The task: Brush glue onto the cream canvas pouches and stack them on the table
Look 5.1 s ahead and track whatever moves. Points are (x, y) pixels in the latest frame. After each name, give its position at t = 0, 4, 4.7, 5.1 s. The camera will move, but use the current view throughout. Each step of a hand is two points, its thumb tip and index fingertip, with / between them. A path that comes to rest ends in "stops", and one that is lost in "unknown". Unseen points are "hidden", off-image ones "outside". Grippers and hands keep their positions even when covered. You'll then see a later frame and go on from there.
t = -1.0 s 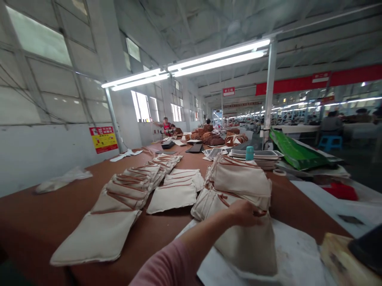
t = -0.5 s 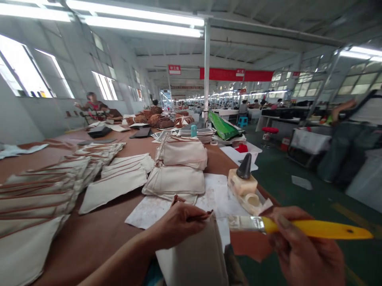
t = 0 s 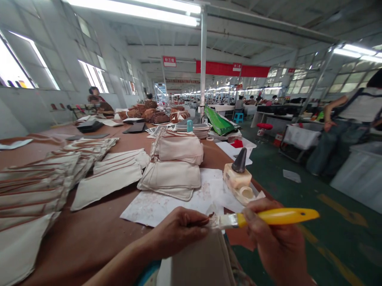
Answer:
yellow-handled glue brush: (263, 218) (290, 227) (241, 201) (238, 200)
cream canvas pouch: (200, 261) (113, 184) stops
cream canvas pouch: hidden (180, 250) (193, 261) (199, 263)
left hand: (213, 233)/(210, 245) (196, 214)/(190, 219) (207, 225)/(210, 218) (215, 231)/(218, 230)
right hand: (250, 207)/(247, 214) (281, 217)/(283, 222) (232, 194)/(236, 201) (233, 193)/(234, 201)

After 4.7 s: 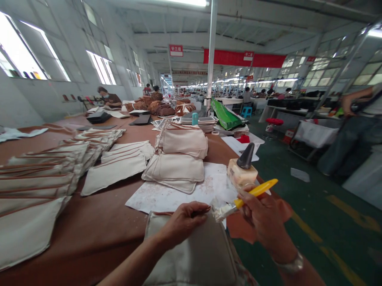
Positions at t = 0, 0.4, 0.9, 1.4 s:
yellow-handled glue brush: (246, 199) (243, 197) (262, 198) (272, 208)
cream canvas pouch: (192, 253) (198, 255) (197, 261) (204, 270)
left hand: (208, 219)/(211, 212) (215, 226)/(219, 225) (221, 238)/(215, 240) (229, 259)/(216, 251)
right hand: (236, 190)/(240, 198) (238, 190)/(237, 197) (253, 193)/(254, 200) (259, 201)/(261, 209)

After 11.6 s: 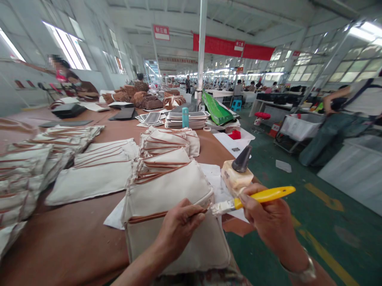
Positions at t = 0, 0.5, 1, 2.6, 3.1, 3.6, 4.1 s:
yellow-handled glue brush: (254, 199) (266, 198) (280, 209) hidden (243, 203) (246, 199) (252, 205)
cream canvas pouch: (176, 242) (155, 228) (147, 241) (94, 183) stops
cream canvas pouch: hidden hidden hidden (161, 231) (166, 235) (170, 237) (170, 252)
left hand: (204, 215)/(208, 217) (214, 233)/(215, 230) (214, 236)/(213, 236) (180, 201)/(173, 201) (191, 211)/(191, 211) (192, 219)/(196, 217) (195, 226)/(190, 236)
right hand: (238, 192)/(238, 199) (253, 191)/(253, 200) (262, 205)/(263, 216) unknown

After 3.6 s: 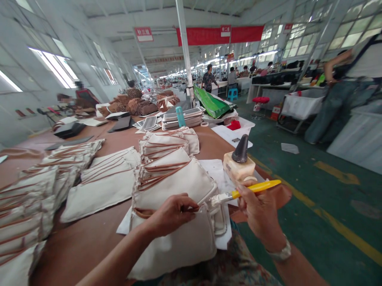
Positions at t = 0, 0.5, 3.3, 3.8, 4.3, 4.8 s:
yellow-handled glue brush: (246, 191) (251, 196) hidden hidden hidden (239, 184)
cream canvas pouch: (174, 238) (174, 254) (101, 173) stops
cream canvas pouch: hidden hidden hidden (174, 202) (177, 205) (188, 233)
left hand: (195, 218)/(199, 215) (197, 224)/(195, 235) (118, 176)/(114, 172) (181, 168)/(180, 172) (190, 171)/(190, 169) (207, 202)/(212, 207)
right hand: (235, 185)/(235, 192) (248, 189)/(248, 197) unknown

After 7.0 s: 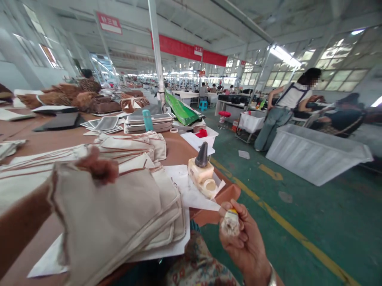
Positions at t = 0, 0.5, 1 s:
yellow-handled glue brush: (232, 220) (214, 221) (208, 226)
right hand: (234, 204)/(234, 214) (219, 209)/(218, 214) (212, 216)/(211, 225)

